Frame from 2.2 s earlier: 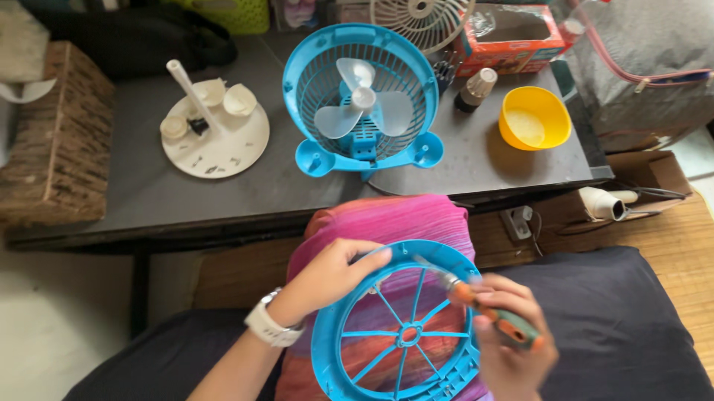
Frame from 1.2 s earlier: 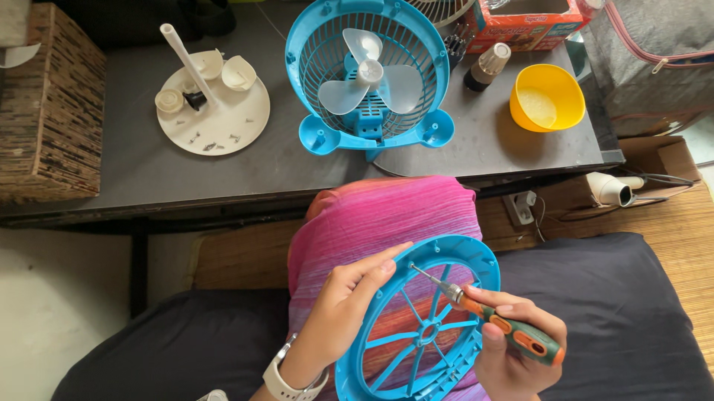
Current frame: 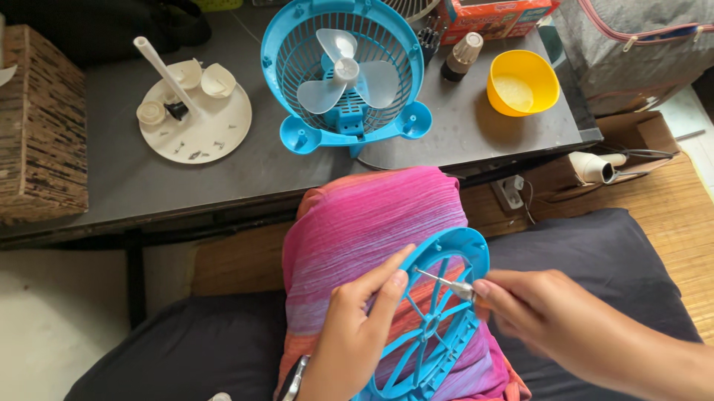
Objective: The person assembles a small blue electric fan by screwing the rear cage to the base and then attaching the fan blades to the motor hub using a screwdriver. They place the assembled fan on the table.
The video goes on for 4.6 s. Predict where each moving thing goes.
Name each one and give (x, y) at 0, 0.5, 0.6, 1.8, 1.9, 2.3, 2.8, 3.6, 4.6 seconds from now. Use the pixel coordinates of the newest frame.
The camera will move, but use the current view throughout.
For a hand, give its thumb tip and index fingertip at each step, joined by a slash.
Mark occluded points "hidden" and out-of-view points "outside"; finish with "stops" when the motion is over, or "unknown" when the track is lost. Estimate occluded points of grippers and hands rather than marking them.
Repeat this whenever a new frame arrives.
orange and green screwdriver: (477, 295) (477, 284) (475, 292) (472, 294) (478, 291) (467, 281) (481, 308) (494, 308) (485, 298)
left hand: (400, 275)/(407, 249) (394, 271)/(401, 245) (399, 273)/(407, 247) (396, 276)/(403, 246) (397, 272)/(400, 242) (391, 275)/(396, 247) (401, 279)/(406, 248) (394, 269)/(399, 244) (389, 257)/(396, 235)
right hand: (481, 292)/(492, 311) (471, 303)/(463, 277) (469, 290)/(463, 300) (468, 301)/(469, 301) (467, 312)/(468, 287) (477, 301)/(467, 279) (469, 302)/(465, 327) (464, 308)/(459, 322) (462, 296)/(460, 296)

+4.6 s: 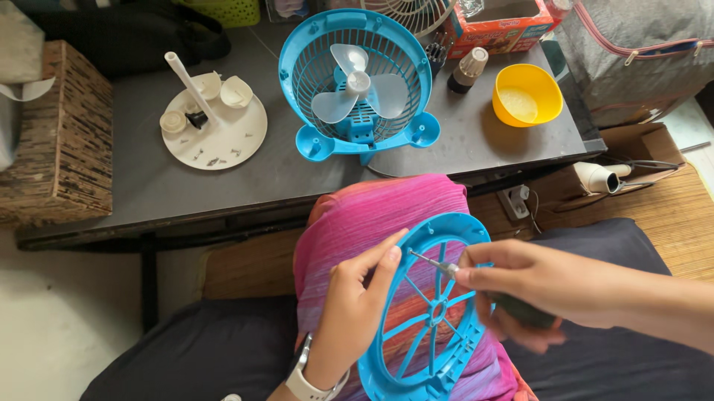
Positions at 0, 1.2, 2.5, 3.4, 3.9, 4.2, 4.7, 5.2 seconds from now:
blue spoked front fan cover: (437, 311) (436, 305) (437, 308) (431, 310) (424, 311) (421, 317) (422, 317) (428, 322)
orange and green screwdriver: (489, 291) (458, 267) (467, 276) (475, 251) (419, 263) (406, 263) (424, 257) (400, 258)
left hand: (396, 250)/(403, 230) (391, 250)/(396, 228) (394, 254)/(400, 233) (387, 249)/(394, 232) (378, 246)/(387, 230) (376, 241)/(390, 236) (381, 240)/(397, 235) (383, 244)/(400, 234)
right hand: (466, 288)/(464, 290) (460, 281)/(444, 250) (469, 289)/(465, 283) (449, 261)/(454, 245) (408, 261)/(400, 246) (412, 265)/(397, 246) (410, 268)/(405, 245) (418, 264)/(404, 246)

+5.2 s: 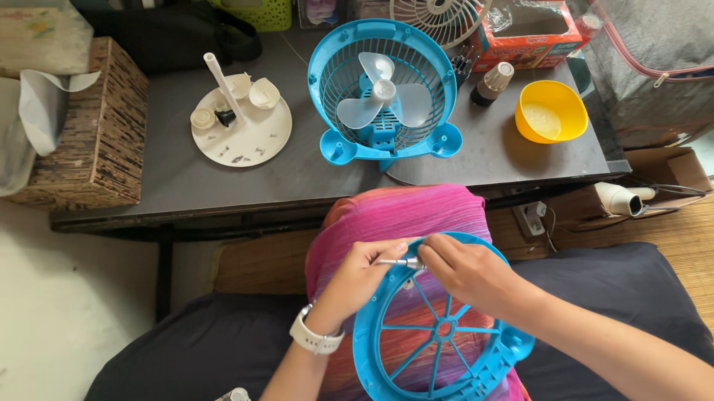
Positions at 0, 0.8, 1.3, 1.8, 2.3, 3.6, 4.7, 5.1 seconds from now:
blue spoked front fan cover: (444, 329) (449, 333) (450, 331) (449, 334) (443, 342) (451, 308) (487, 271) (455, 254)
orange and green screwdriver: (419, 264) (436, 255) (427, 269) (446, 289) (444, 241) (487, 151) (476, 148) (476, 148)
white cartoon eyes piece with red nose: hidden hidden hidden hidden hidden hidden (452, 269) (408, 249)
left hand: (403, 249)/(420, 241) (415, 255)/(432, 246) (414, 250)/(432, 248) (415, 249)/(434, 247) (408, 274)/(409, 255) (406, 254)/(395, 231) (421, 261)/(431, 253) (376, 248)/(387, 237)
right hand: (436, 271)/(424, 252) (433, 265)/(446, 253) (444, 273)/(434, 256) (453, 287)/(437, 271) (419, 248)/(417, 242) (487, 152)/(486, 140) (479, 280)/(470, 256) (427, 251)/(415, 238)

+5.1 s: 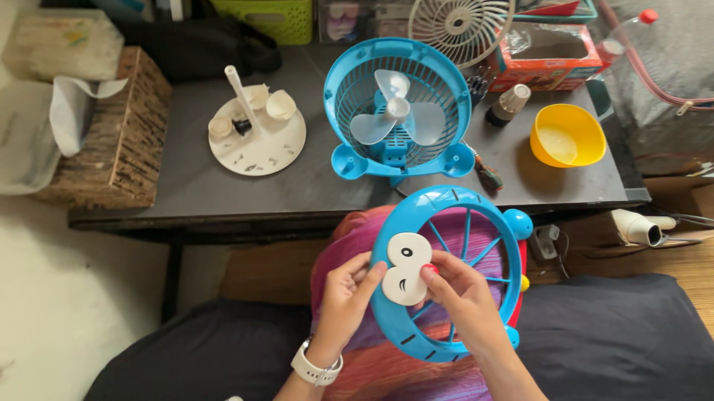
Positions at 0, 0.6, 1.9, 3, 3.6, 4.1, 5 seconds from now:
blue spoked front fan cover: (455, 276) (438, 271) (472, 264) (446, 286) (440, 284) (537, 225) outside
white cartoon eyes piece with red nose: (407, 268) (463, 265) (499, 197) (478, 131) stops
left hand: (376, 265)/(389, 255) (376, 260)/(385, 256) (396, 185)/(390, 168) (356, 260)/(360, 248) (332, 205)/(367, 208) (455, 252)/(455, 218) (380, 21)/outside
right hand: (426, 271)/(416, 257) (471, 263)/(458, 254) (545, 187)/(552, 163) (527, 256)/(513, 241) (559, 285)/(521, 273) (608, 296)/(594, 271) (487, 39)/(498, 23)

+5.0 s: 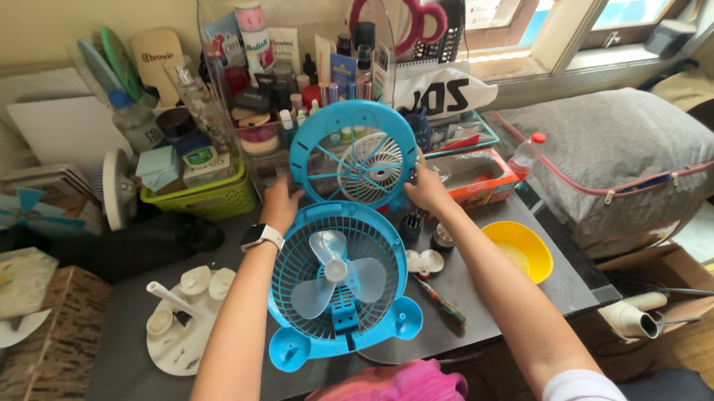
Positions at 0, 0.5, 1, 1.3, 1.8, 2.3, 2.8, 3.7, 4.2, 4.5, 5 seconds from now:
orange and green screwdriver: (441, 301) (441, 301) (441, 301) (441, 301) (441, 301) (441, 301) (468, 281) (400, 341) (382, 354) (375, 342) (368, 335)
blue rear fan cage with clear blades: (336, 272) (336, 272) (337, 269) (341, 281) (336, 291) (336, 296) (335, 296) (336, 296) (333, 295) (332, 293) (312, 284)
left hand: (303, 190)/(295, 173) (290, 187)/(286, 183) (275, 291)/(275, 296) (276, 304)/(277, 307) (262, 319)/(265, 314) (268, 329)/(263, 319) (268, 331)/(265, 313) (269, 333)/(265, 316) (268, 332)/(266, 316) (268, 330)/(265, 314) (310, 332)/(305, 302)
right hand: (403, 182)/(409, 166) (407, 176)/(413, 161) (407, 280)/(408, 268) (408, 312)/(404, 299) (417, 328)/(413, 313) (440, 302)/(447, 289) (466, 277)/(472, 272) (392, 335)/(390, 317) (381, 364)/(360, 336) (364, 349)/(349, 323) (352, 341)/(358, 320)

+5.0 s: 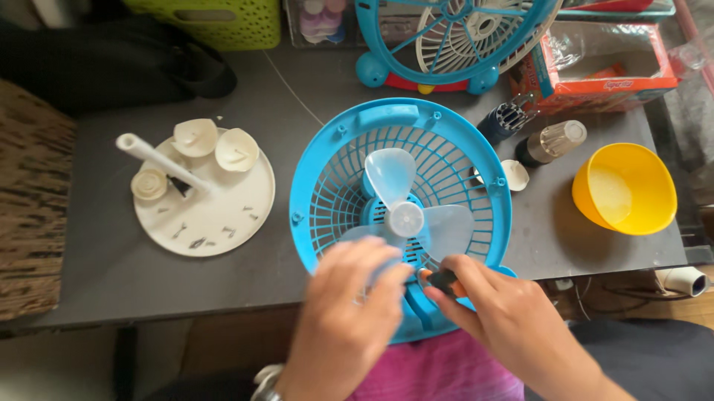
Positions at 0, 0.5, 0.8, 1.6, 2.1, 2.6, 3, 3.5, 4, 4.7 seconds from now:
orange and green screwdriver: (442, 280) (431, 293) (443, 302) (444, 306) (434, 280) (436, 278) (439, 294) (435, 286) (442, 283) (453, 281)
left hand: (390, 291)/(396, 253) (421, 307)/(445, 272) (426, 300)/(441, 287) (435, 307)/(453, 284) (433, 291)/(423, 279) (432, 293)/(445, 266) (425, 293)/(432, 273) (425, 291)/(438, 267) (430, 288)/(432, 267) (432, 291)/(437, 274)
right hand: (435, 299)/(449, 274) (471, 333)/(436, 316) (450, 345)/(484, 300) (494, 332)/(460, 325) (469, 303)/(458, 280) (450, 296)/(445, 279) (479, 334)/(444, 313) (482, 330)/(447, 309) (448, 324)/(445, 296) (449, 312)/(459, 277)

